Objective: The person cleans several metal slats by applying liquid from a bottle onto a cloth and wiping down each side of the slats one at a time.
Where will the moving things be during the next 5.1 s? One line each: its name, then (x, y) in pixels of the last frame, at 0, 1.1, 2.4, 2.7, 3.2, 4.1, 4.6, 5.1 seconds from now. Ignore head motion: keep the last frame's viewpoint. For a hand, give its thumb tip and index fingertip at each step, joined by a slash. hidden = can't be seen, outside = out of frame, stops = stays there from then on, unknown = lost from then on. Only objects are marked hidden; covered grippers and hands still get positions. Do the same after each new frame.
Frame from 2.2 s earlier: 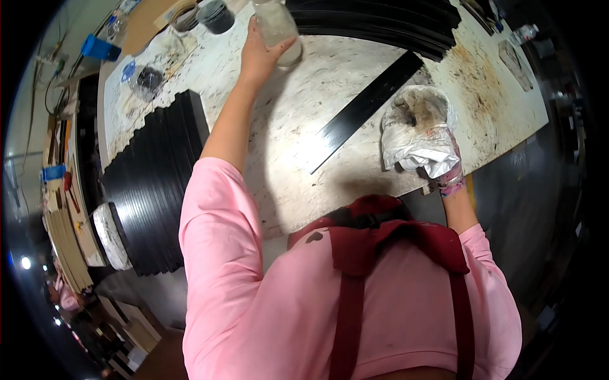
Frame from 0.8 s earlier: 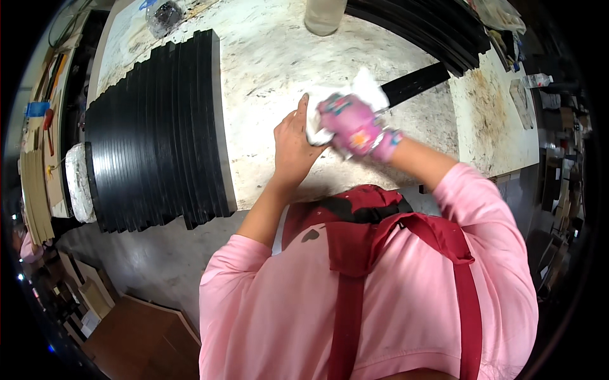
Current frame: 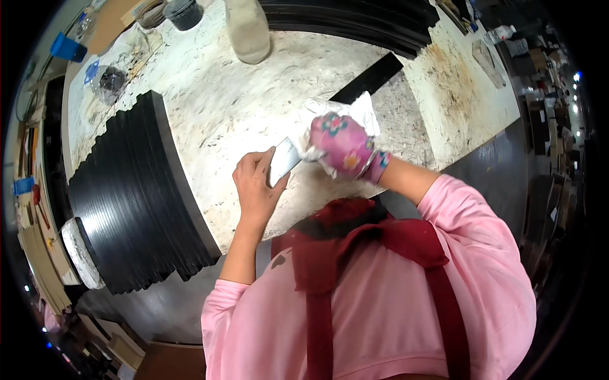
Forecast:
clear plastic bottle with white cap: (247, 28) (247, 28) (247, 28) (247, 28) (247, 28) (247, 28) (335, 94) (355, 89)
stained white cloth: (341, 119) (382, 79) (383, 77) (388, 74) (389, 74) (393, 120) (386, 120) (391, 130)
black metal slat: (337, 104) (349, 102) (359, 92) (365, 88) (374, 92) (377, 116) stops
left hand: (284, 177)/(273, 150) (316, 150)/(302, 115) (314, 151)/(303, 118) (314, 150)/(303, 118) (314, 149)/(305, 116) (261, 73)/(219, 45) (296, 98)/(322, 61) (299, 86)/(348, 69)
right hand: (331, 138)/(320, 128) (373, 90)/(370, 76) (375, 92)/(374, 77) (383, 79)/(386, 64) (373, 76)/(371, 69) (417, 110)/(403, 104) (400, 127)/(385, 121) (406, 135)/(389, 132)

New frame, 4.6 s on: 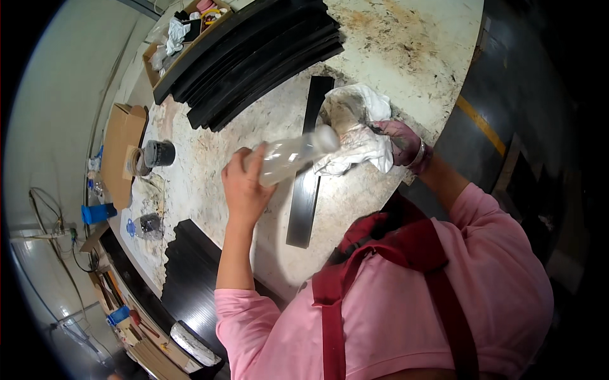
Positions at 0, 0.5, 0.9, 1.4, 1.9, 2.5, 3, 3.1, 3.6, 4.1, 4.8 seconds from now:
clear plastic bottle with white cap: (285, 158) (281, 159) (289, 160) (184, 148) stops
stained white cloth: (355, 128) (358, 141) (350, 140) (390, 69) (315, 114) (321, 126) (338, 81) (313, 130) (317, 90) (335, 67) (373, 72)
black metal slat: (307, 176) (307, 176) (307, 176) (307, 176) (294, 172) (291, 176) (296, 162) (293, 179) (298, 149) (308, 138) (314, 172)
left hand: (267, 176)/(257, 141) (254, 177)/(269, 142) (264, 180)/(272, 145) (205, 143)/(176, 145) (324, 206)/(292, 184) (320, 205)/(293, 184) (322, 202)/(293, 181) (321, 203)/(294, 182) (319, 207)/(293, 186) (318, 210)/(293, 189) (301, 213)/(301, 202)
right hand: (371, 125)/(356, 129) (377, 132)/(357, 146) (373, 133)/(354, 140) (422, 57)/(401, 51) (320, 128)/(312, 122) (330, 152)/(319, 141) (334, 97)/(326, 91) (311, 156)/(304, 150) (311, 97)/(302, 93) (327, 77)/(324, 71) (360, 65)/(361, 54)

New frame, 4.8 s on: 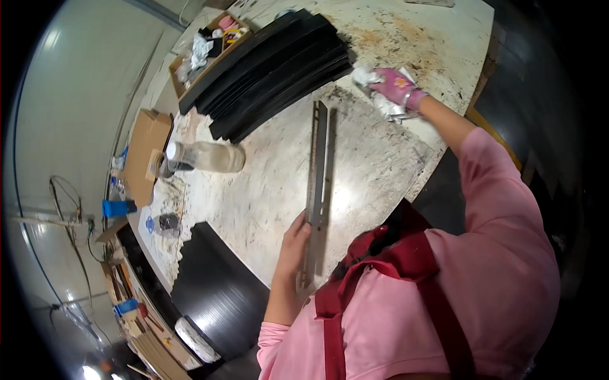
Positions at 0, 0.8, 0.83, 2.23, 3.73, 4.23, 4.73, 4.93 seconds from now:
stained white cloth: (383, 92) (329, 126) (324, 150) (315, 186) (388, 133) (408, 138) (432, 110) (408, 103)
black metal slat: (317, 185) (321, 218) (320, 221) (301, 184) (239, 257) stops
black metal slat: hidden hidden hidden hidden (232, 53) (236, 48) (320, 156) (319, 162)
left hand: (307, 223)/(310, 214) (305, 240)/(328, 231) (305, 239)/(328, 231) (283, 184)/(307, 176) (245, 175)/(228, 155) (243, 67)/(226, 50) (334, 166)/(312, 151) (316, 203)/(280, 184)
right hand: (370, 86)/(371, 74) (327, 144)/(320, 145) (323, 155)/(319, 155) (326, 213)/(322, 202) (381, 122)/(371, 113) (410, 124)/(407, 117) (438, 91)/(432, 84) (404, 91)/(405, 78)

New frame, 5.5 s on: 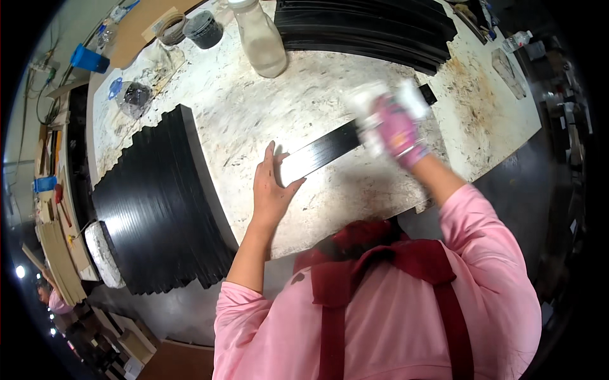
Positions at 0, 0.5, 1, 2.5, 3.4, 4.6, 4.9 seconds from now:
clear plastic bottle with white cap: (261, 40) (261, 40) (261, 40) (261, 40) (322, 138) (258, 65) (255, 73)
stained white cloth: (383, 110) (438, 100) (317, 151) (412, 153) (389, 161) (400, 157) (435, 116)
black metal slat: (352, 134) (369, 126) (361, 128) stops
left hand: (302, 179)/(271, 142) (298, 181)/(273, 146) (296, 178)/(266, 141) (267, 52)/(220, 36) (275, 141)/(317, 111) (273, 83)/(239, 57) (276, 137)/(234, 104)
right hand: (374, 119)/(371, 106) (427, 98)/(426, 91) (306, 171)/(299, 163) (434, 157)/(418, 147) (398, 171)/(384, 158) (430, 159)/(411, 150) (450, 122)/(438, 110)

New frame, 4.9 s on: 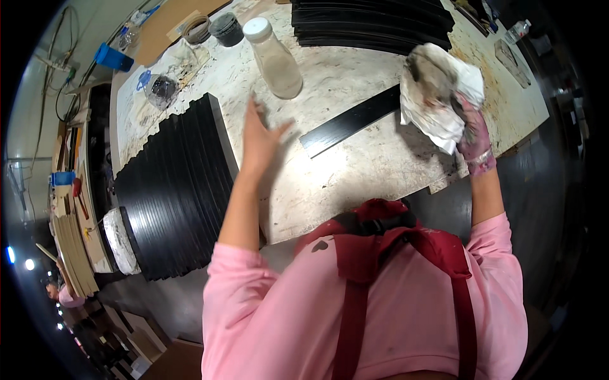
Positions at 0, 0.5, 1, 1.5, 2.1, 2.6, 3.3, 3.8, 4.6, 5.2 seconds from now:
stained white cloth: (436, 95) (340, 109) (347, 114) (414, 82) (397, 89) (422, 78) (466, 97) (351, 143) (408, 67) (376, 90)
black metal slat: (366, 112) (378, 102) (377, 102) (364, 114) (370, 111) (374, 107) (379, 103) (387, 104) (353, 124) (350, 127)
left hand: (292, 123)/(251, 95) (319, 157)/(276, 127) (318, 156)/(277, 127) (318, 161)/(286, 130) (314, 164)/(300, 140) (310, 166)/(298, 142) (315, 158)/(303, 133) (317, 168)/(338, 175) (316, 196)/(287, 169) (319, 188)/(285, 162)
right hand: (450, 99)/(438, 89) (332, 127)/(323, 115) (344, 135)/(339, 123) (398, 90)/(398, 84) (399, 89)/(402, 82) (421, 84)/(421, 80) (466, 90)/(469, 85) (360, 148)/(356, 138) (404, 67)/(405, 57) (368, 106)/(367, 97)

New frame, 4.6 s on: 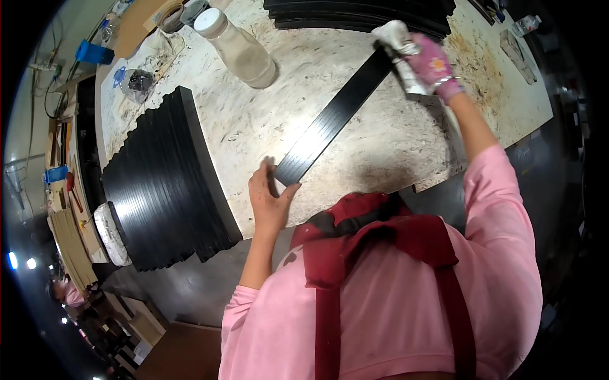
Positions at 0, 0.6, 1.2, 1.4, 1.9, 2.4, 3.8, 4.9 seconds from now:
clear plastic bottle with white cap: (240, 52) (240, 52) (240, 52) (240, 52) (240, 52) (240, 52) (240, 52) outside
stained white cloth: (402, 53) (364, 77) (329, 123) (349, 98) (342, 98) (440, 74) (426, 93) (430, 94)
black metal slat: (335, 114) (332, 117) (318, 130) (326, 126) (323, 128) (347, 98) (209, 152) hidden
left hand: (295, 188)/(265, 160) (298, 179)/(261, 154) (300, 182)/(260, 154) (298, 182)/(270, 155) (292, 189)/(272, 163) (300, 160)/(283, 140) (222, 160)/(190, 147) (263, 18)/outside
right hand: (397, 52)/(399, 42) (354, 94)/(353, 84) (324, 142)/(317, 131) (338, 112)/(336, 104) (346, 109)/(337, 94) (432, 67)/(436, 61) (425, 97)/(432, 80) (432, 101)/(436, 91)

